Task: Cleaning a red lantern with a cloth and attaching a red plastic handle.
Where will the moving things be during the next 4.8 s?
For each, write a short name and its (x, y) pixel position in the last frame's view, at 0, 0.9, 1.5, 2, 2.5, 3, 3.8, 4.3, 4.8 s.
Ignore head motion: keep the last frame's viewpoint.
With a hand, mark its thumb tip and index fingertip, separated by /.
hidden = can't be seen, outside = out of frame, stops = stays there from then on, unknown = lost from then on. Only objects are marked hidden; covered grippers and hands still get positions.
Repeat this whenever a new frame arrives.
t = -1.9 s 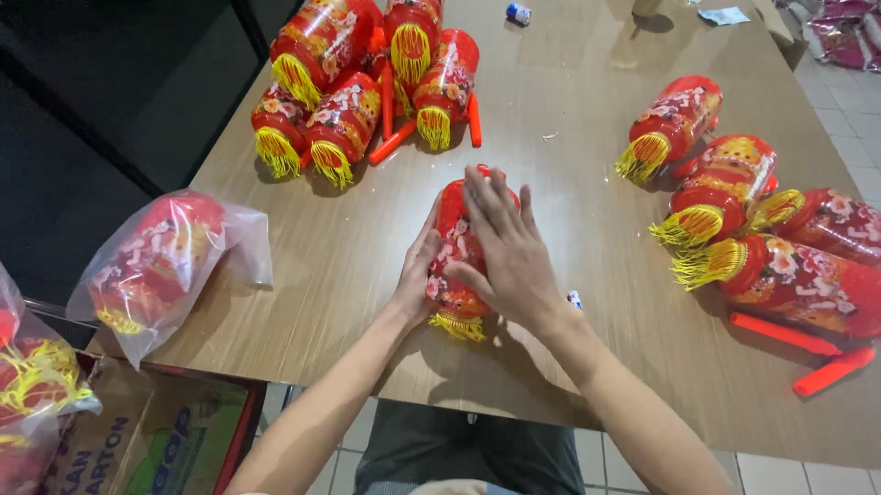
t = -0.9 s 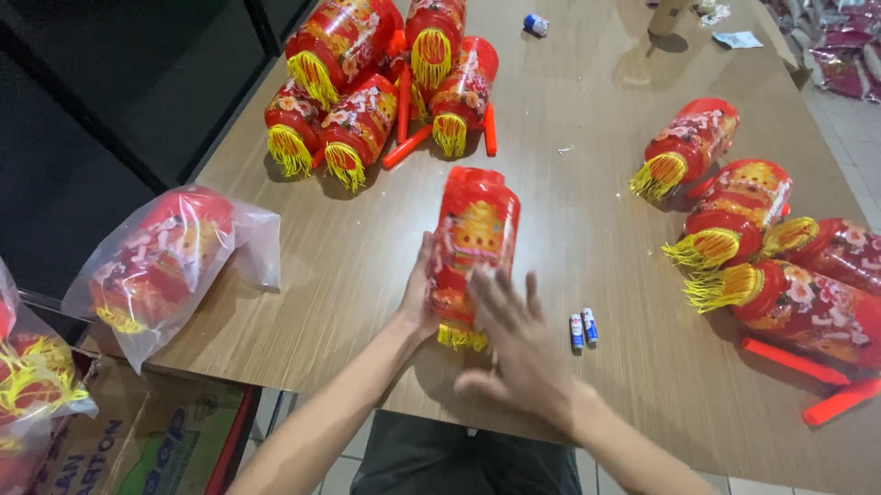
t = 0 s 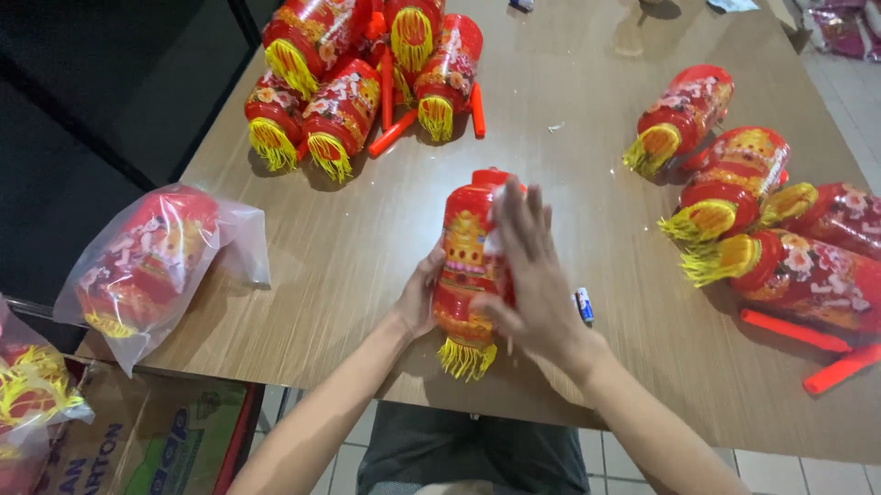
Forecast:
red lantern with yellow tassel: (475, 264) (467, 249) (463, 245) (473, 256) (466, 251) (452, 232) (461, 241) (446, 238) (444, 237)
white wiping cloth: (494, 245) (491, 259) (492, 251) (514, 213) (508, 252) (479, 279) (481, 269) (478, 278) (494, 273)
left hand: (445, 245)/(467, 225) (426, 230)/(461, 227) (417, 221)/(466, 220) (431, 232)/(474, 231) (426, 227)/(474, 228) (412, 215)/(456, 216) (427, 219)/(468, 229) (411, 200)/(452, 215) (401, 221)/(449, 214)
right hand: (471, 311)/(494, 199) (500, 270)/(490, 252) (508, 272)/(492, 250) (517, 226)/(514, 208) (504, 252)/(500, 240) (491, 301)/(474, 287) (484, 285)/(471, 280) (491, 300)/(473, 285) (491, 269)/(491, 251)

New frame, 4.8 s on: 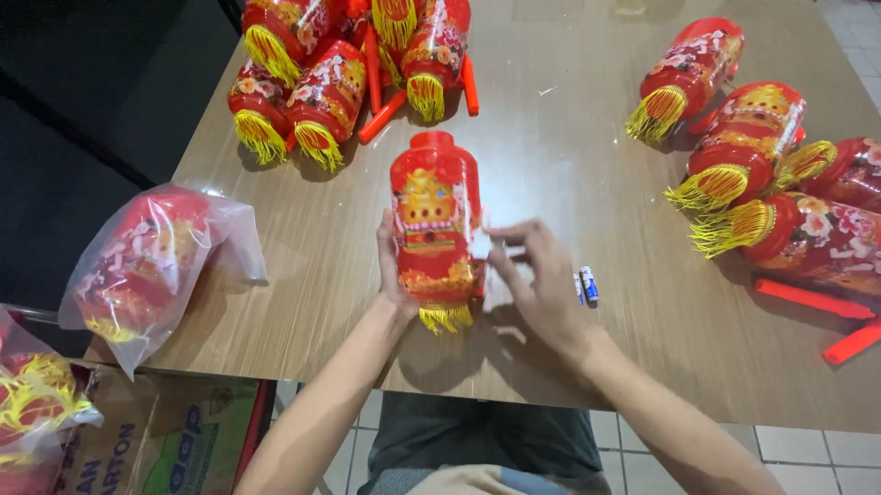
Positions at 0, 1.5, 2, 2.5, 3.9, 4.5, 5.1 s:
red lantern with yellow tassel: (436, 224) (436, 222) (435, 181) (441, 183) (490, 214) (495, 224) (510, 250)
white wiping cloth: (486, 258) (498, 269) (494, 291) (522, 269) (568, 174) (517, 228) (562, 189)
left hand: (389, 210)/(441, 199) (384, 213)/(432, 199) (380, 179)/(425, 158) (412, 184)/(405, 165) (521, 256)/(447, 168) (516, 275)/(464, 165) (495, 272)/(498, 189)
right hand: (482, 255)/(482, 236) (495, 256)/(494, 251) (498, 279)/(489, 266) (514, 253)/(510, 241) (569, 185)/(560, 153) (544, 229)/(524, 203) (567, 180)/(549, 175)

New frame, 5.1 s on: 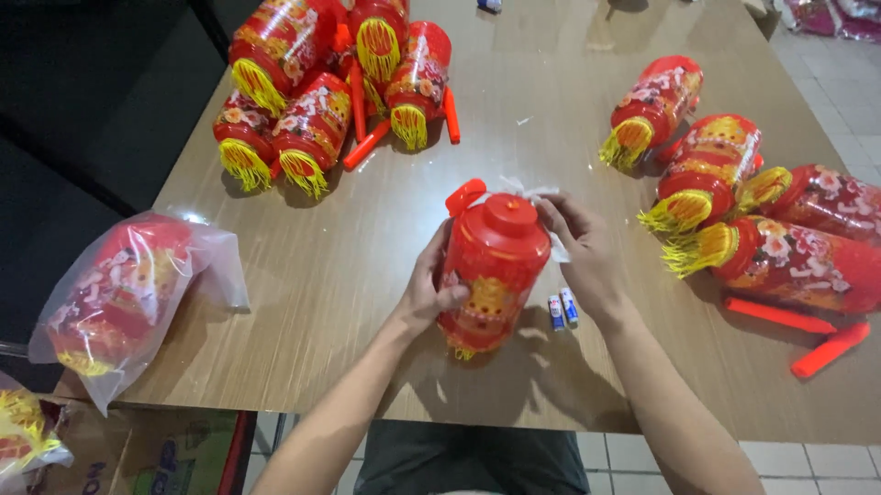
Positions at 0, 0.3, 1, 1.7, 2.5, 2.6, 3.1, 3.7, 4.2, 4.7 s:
red lantern with yellow tassel: (491, 272) (470, 262) (463, 288) (472, 293) (470, 278) (465, 277) (431, 254) (425, 240) (396, 240) (344, 249)
white wiping cloth: (540, 213) (516, 194) (584, 174) (553, 212) (531, 220) (547, 199) (498, 226) (484, 248) (498, 249) (492, 248)
red plastic handle: hidden hidden (532, 268) (546, 310) (531, 284) (531, 284) (513, 230) (514, 249) (511, 234) (505, 254)
left hand: (477, 294)/(479, 213) (441, 249)/(457, 191) (429, 257)/(473, 265) (435, 267)/(480, 266) (423, 246)/(483, 246) (421, 244)/(482, 243) (373, 232)/(432, 219) (415, 229)/(400, 189) (402, 266)/(375, 160) (468, 268)/(474, 210)
right hand: (544, 205)/(527, 200) (521, 243)/(525, 200) (594, 182)/(598, 170) (529, 206)/(543, 211) (515, 226)/(522, 224) (538, 203)/(545, 193) (501, 233)/(496, 201) (493, 249)/(500, 245) (507, 244)/(515, 257) (501, 265)/(515, 281)

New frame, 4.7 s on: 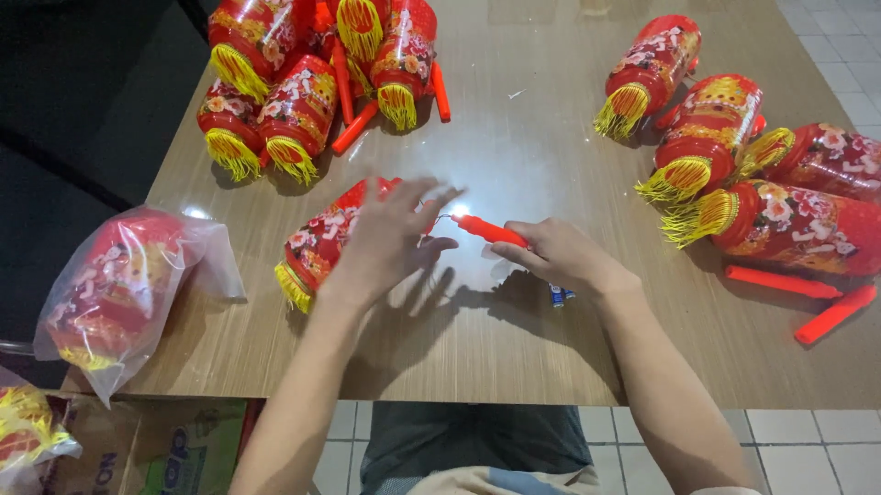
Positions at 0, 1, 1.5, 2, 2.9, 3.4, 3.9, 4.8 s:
white wiping cloth: (484, 226) (464, 225) (564, 191) (542, 199) (534, 218) (496, 235) (557, 175) (562, 204)
red plastic handle: (496, 232) (470, 231) (480, 207) (480, 204) (487, 229) (482, 232) (483, 218) (492, 222)
left hand: (460, 248)/(462, 189) (468, 232)/(452, 231) (434, 215)/(433, 204) (438, 217)/(433, 205) (447, 228)/(449, 212) (457, 237)/(447, 224) (443, 227)/(438, 215) (462, 240)/(454, 219)
right hand: (494, 244)/(509, 260) (480, 243)/(473, 220) (567, 191)/(568, 192) (545, 197)/(536, 182) (520, 211)/(516, 198) (502, 237)/(488, 225) (578, 181)/(565, 169) (546, 207)/(559, 197)

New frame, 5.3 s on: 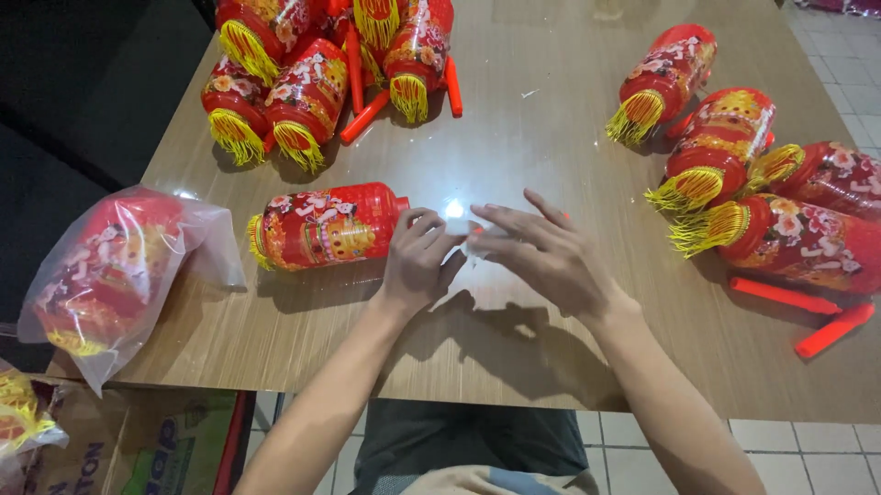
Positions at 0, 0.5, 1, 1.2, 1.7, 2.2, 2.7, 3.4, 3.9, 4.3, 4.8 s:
white wiping cloth: (476, 243) (587, 178) (533, 221) stops
red plastic handle: (479, 228) (501, 213) (502, 219) (505, 231) (512, 242) (509, 242) (515, 239) (514, 246) (551, 222) (494, 245) (488, 242)
left hand: (472, 243)/(466, 232) (468, 230)/(468, 207) (469, 231)/(475, 207) (478, 245)/(478, 223) (485, 259)/(467, 246) (484, 254)/(467, 244) (486, 257)/(467, 244) (489, 260)/(470, 246) (494, 270)/(479, 253) (495, 260)/(496, 233) (486, 256)/(486, 232)
right hand: (484, 250)/(469, 242) (582, 190)/(603, 170) (515, 245)/(518, 182) (508, 242)/(501, 223) (506, 256)/(507, 227) (516, 242)/(514, 236) (515, 246)/(516, 228) (497, 261)/(495, 223) (545, 219)/(563, 179) (505, 257)/(514, 207) (547, 321)/(550, 278)

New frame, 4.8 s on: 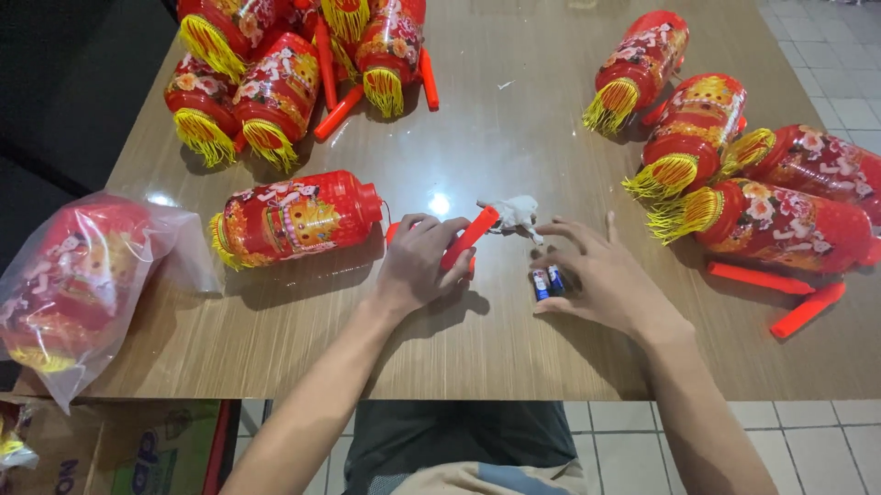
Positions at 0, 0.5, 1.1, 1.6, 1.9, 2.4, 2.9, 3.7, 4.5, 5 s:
red plastic handle: (471, 237) (477, 248) (476, 244) (479, 250) (482, 248) (547, 228) (520, 243) (502, 252) stops
blue and white battery: (540, 282) (521, 214) hidden hidden hidden hidden hidden hidden hidden hidden
blue and white battery: (555, 279) (555, 279) (555, 279) (520, 224) (505, 229) (539, 198) (492, 239) hidden hidden hidden
left hand: (469, 251)/(469, 226) (479, 260)/(480, 236) (475, 260)/(475, 235) (477, 266)/(478, 240) (481, 266)/(481, 238) (467, 248)/(474, 230) (474, 247)/(481, 233) (474, 255)/(482, 236) (476, 256)/(485, 241) (472, 248)/(483, 231)
right hand: (532, 313)/(533, 270) (506, 233)/(535, 197) (539, 245)/(546, 230) (516, 223)/(539, 210) (483, 260)/(506, 212) (531, 218)/(542, 192) (503, 250)/(505, 231) (501, 262)/(492, 246) (493, 265)/(502, 244) (491, 265)/(494, 239)

